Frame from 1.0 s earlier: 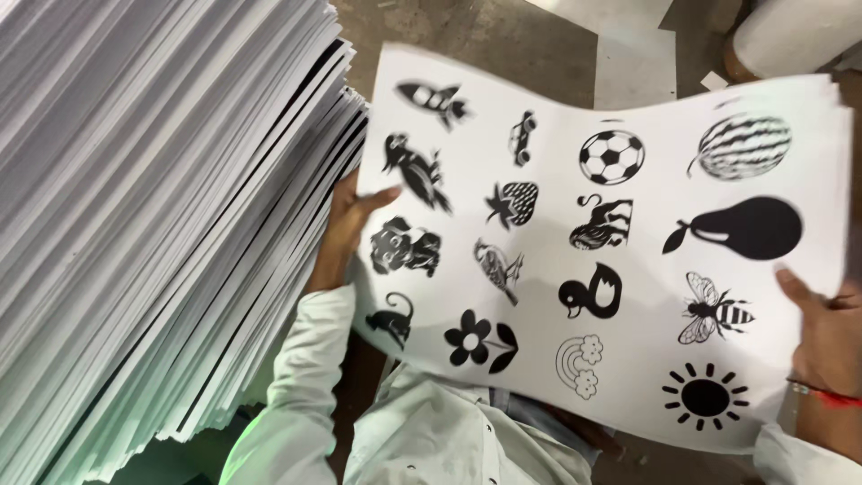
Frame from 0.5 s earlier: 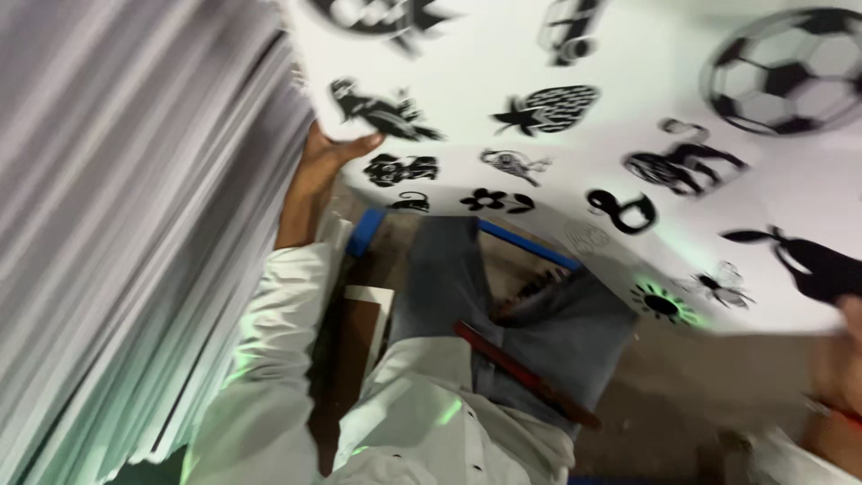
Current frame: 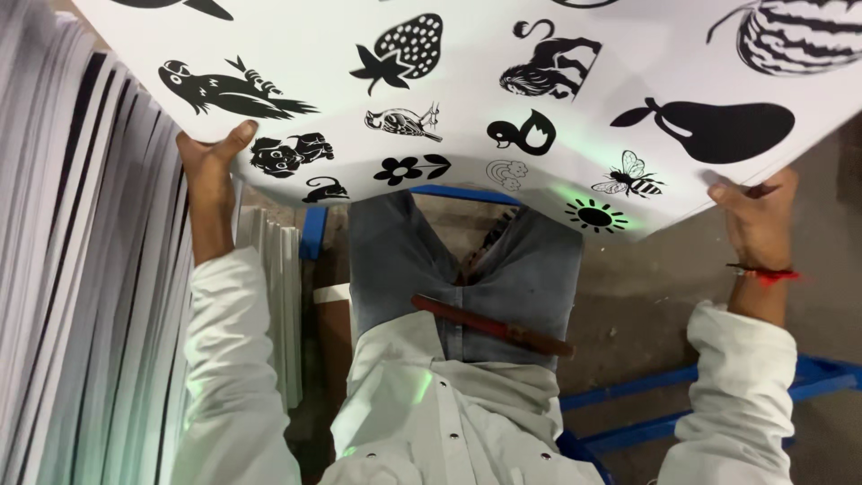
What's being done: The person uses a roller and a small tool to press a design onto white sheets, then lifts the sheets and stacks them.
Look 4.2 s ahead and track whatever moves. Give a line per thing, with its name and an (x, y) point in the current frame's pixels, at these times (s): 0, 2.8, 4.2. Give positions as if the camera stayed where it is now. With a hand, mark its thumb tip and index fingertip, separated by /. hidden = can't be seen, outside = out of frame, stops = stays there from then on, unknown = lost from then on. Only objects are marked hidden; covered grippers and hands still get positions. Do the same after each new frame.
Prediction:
bundle of white sheets with black pictures: (478, 101) outside hidden
left hand: (253, 132)/(229, 104) outside unknown
right hand: (711, 184)/(723, 155) outside (650, 138)/(660, 138)

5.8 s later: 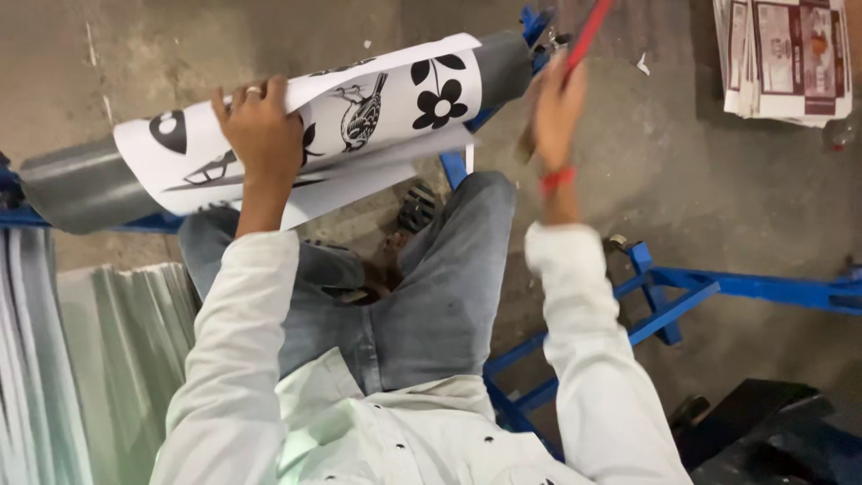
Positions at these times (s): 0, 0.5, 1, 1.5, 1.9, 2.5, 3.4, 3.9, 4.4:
red blade tool with brown handle: (563, 74) (556, 28) (566, 78) (563, 54) (494, 138) (474, 191) (307, 272) (443, 267) (440, 221)
grey roller wound with printed paper: (296, 128) (305, 135) (314, 164) (299, 156) (287, 135) (293, 144) (299, 142) (296, 136) (301, 143)
bunch of curled printed sheets: (296, 86) (308, 88) (321, 72) (292, 130) (285, 111) (293, 108) (308, 104) (311, 94) (317, 105)
left hand: (286, 111)/(284, 84) (294, 105)/(290, 86) (312, 81)/(313, 58) (291, 156)/(287, 127) (281, 130)/(277, 101) (288, 115)/(284, 104) (312, 111)/(303, 102) (319, 99)/(312, 94) (315, 110)/(315, 94)
right hand: (549, 65)/(542, 74) (558, 11)/(553, 31) (569, 69)/(574, 84) (576, 49)/(575, 49) (506, 136)/(490, 142) (481, 180)/(468, 175) (300, 272)/(290, 271) (438, 258)/(426, 262) (436, 205)/(428, 213)

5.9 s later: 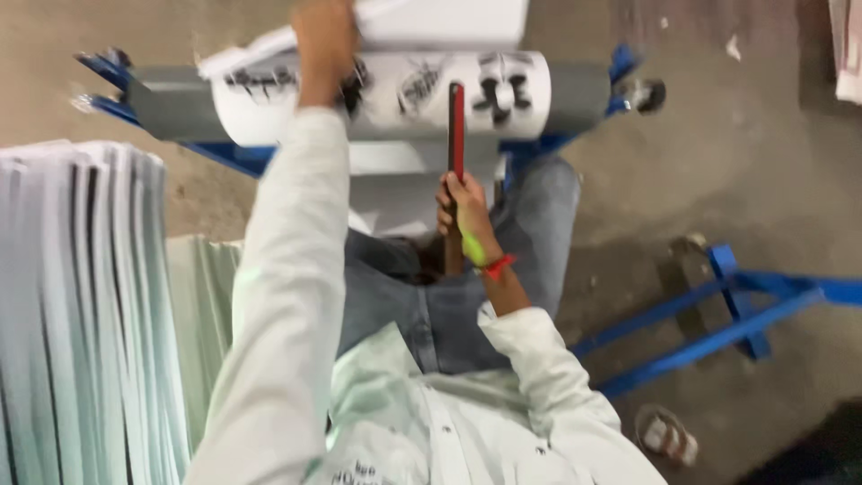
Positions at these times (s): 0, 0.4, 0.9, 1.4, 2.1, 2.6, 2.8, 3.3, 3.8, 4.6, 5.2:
red blade tool with brown handle: (455, 178) (490, 183) (518, 158) (367, 177) (475, 188) (484, 186) (481, 190) (517, 154) (433, 185) (484, 172) (507, 162)
grey roller wound with printed paper: (377, 98) (366, 115) (368, 116) (362, 106) (359, 110) (366, 109) (359, 117) (361, 113) (367, 103) (353, 93) (362, 98)
bunch of curled printed sheets: (370, 27) (366, 79) (371, 72) (367, 77) (359, 31) (381, 44) (376, 79) (379, 76) (377, 80) (370, 42) (385, 32)
left hand: (353, 35)/(348, 28) (352, 86)/(348, 60) (358, 81)/(359, 70) (357, 97)/(363, 68) (330, 20)/(327, 15) (362, 60)/(354, 54) (363, 84)/(364, 67) (362, 92)/(362, 73) (361, 102)/(362, 69) (352, 62)/(349, 45) (361, 45)/(356, 36)
right hand: (451, 177)/(443, 188) (488, 173)/(477, 180) (512, 151)/(501, 155) (364, 164)/(362, 175) (469, 181)/(461, 191) (477, 186)/(467, 196) (478, 186)/(467, 194) (504, 150)/(493, 155) (425, 163)/(418, 176) (481, 164)/(471, 172) (497, 154)/(491, 161)

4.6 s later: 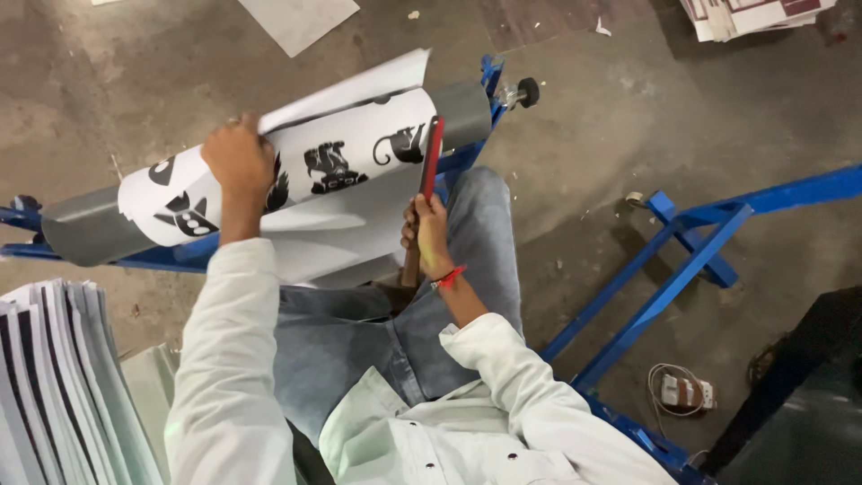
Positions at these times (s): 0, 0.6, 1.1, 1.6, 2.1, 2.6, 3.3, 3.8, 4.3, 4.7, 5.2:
red blade tool with brown handle: (424, 202) (442, 186) (451, 173) (377, 227) (388, 212) (434, 183) (425, 177) (375, 219) (413, 206) (415, 204) (447, 170)
grey roller wound with printed paper: (276, 172) (286, 173) (297, 174) (309, 170) (300, 150) (297, 167) (300, 165) (290, 173) (287, 160) (284, 165) (290, 169)
bunch of curled printed sheets: (276, 121) (287, 108) (298, 142) (311, 144) (294, 83) (290, 125) (302, 131) (298, 142) (292, 102) (284, 107) (293, 123)
left hand: (266, 145)/(257, 131) (268, 126)/(260, 121) (294, 152)/(286, 130) (300, 170)/(294, 139) (275, 98)/(261, 96) (274, 146)/(270, 128) (294, 144)/(285, 120) (298, 176)/(275, 146) (270, 122)/(262, 105) (274, 133)/(263, 118) (284, 140)/(278, 118)
right hand: (419, 196)/(413, 206) (430, 182)/(427, 190) (444, 167)/(438, 174) (359, 208)/(359, 220) (384, 216)/(380, 228) (430, 179)/(422, 186) (410, 173)/(404, 181) (367, 203)/(368, 217) (405, 201)/(403, 213) (410, 202)/(407, 216) (437, 170)/(431, 180)

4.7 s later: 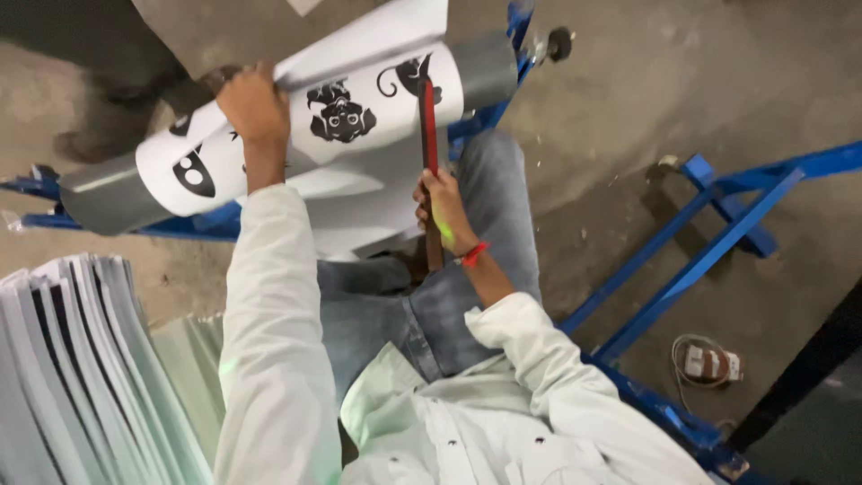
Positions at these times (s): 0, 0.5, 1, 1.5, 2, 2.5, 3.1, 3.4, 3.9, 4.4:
red blade tool with brown handle: (431, 175) (465, 139) (364, 205) (372, 197) (413, 182) (420, 174) (354, 195) (385, 187) (412, 195) (426, 187)
bunch of curled printed sheets: (296, 70) (306, 88) (308, 109) (300, 87) (297, 95) (299, 85) (315, 105) (309, 110) (295, 56) (301, 71)
left hand: (287, 99)/(275, 82) (296, 106)/(290, 82) (301, 139)/(291, 103) (290, 100)/(276, 80) (283, 111)/(275, 93) (292, 105)/(287, 92) (309, 128)/(300, 100) (307, 139)/(287, 109) (268, 61)/(258, 64) (286, 87)/(276, 86)
right hand: (425, 173)/(423, 188) (455, 140)/(448, 150) (346, 184)/(346, 200) (367, 181)/(368, 195) (407, 176)/(402, 190) (417, 172)/(413, 183) (348, 177)/(350, 192) (374, 172)/(381, 189) (403, 190)/(402, 204) (419, 187)/(416, 200)

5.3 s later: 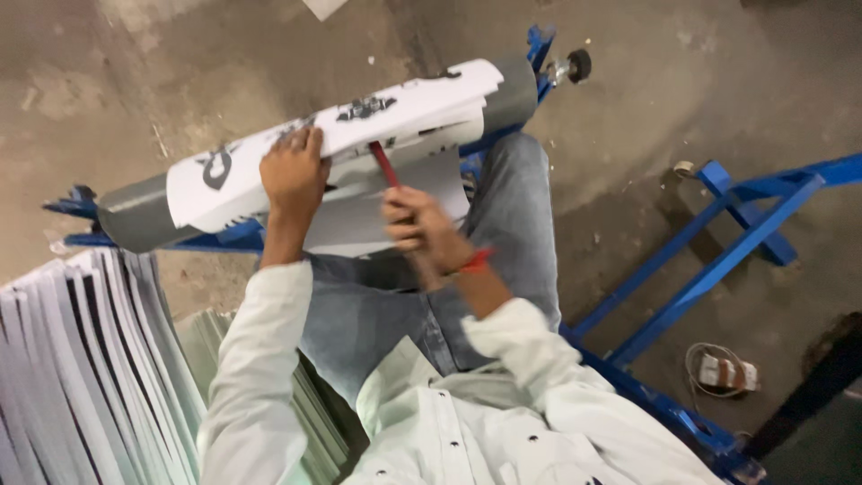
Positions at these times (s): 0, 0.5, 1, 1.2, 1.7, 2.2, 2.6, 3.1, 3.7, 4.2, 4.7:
red blade tool with brown handle: (403, 209) (406, 195) (447, 199) (456, 190) (365, 217) (415, 211) (577, 110) (559, 86) (389, 220) (263, 260) (453, 221)
bunch of curled printed sheets: (330, 127) (318, 105) (315, 130) (316, 102) (317, 120) (319, 134) (312, 124) (318, 130) (308, 131) (313, 143) (298, 74)
left hand: (324, 152)/(316, 125) (298, 116)/(290, 98) (304, 131)/(291, 113) (301, 117)/(297, 107) (309, 130)/(304, 109) (324, 171)/(300, 142) (301, 137)/(295, 128) (309, 148)/(299, 126) (314, 145)/(294, 129) (309, 158)/(299, 146) (290, 80)/(275, 82)
right hand: (390, 190)/(390, 204) (403, 187)/(405, 202) (442, 193)/(438, 205) (451, 187)/(445, 199) (361, 200)/(361, 210) (402, 194)/(408, 208) (561, 113)/(552, 113) (554, 81)/(553, 72) (391, 219)/(390, 232) (267, 256)/(274, 263) (447, 221)/(447, 235)

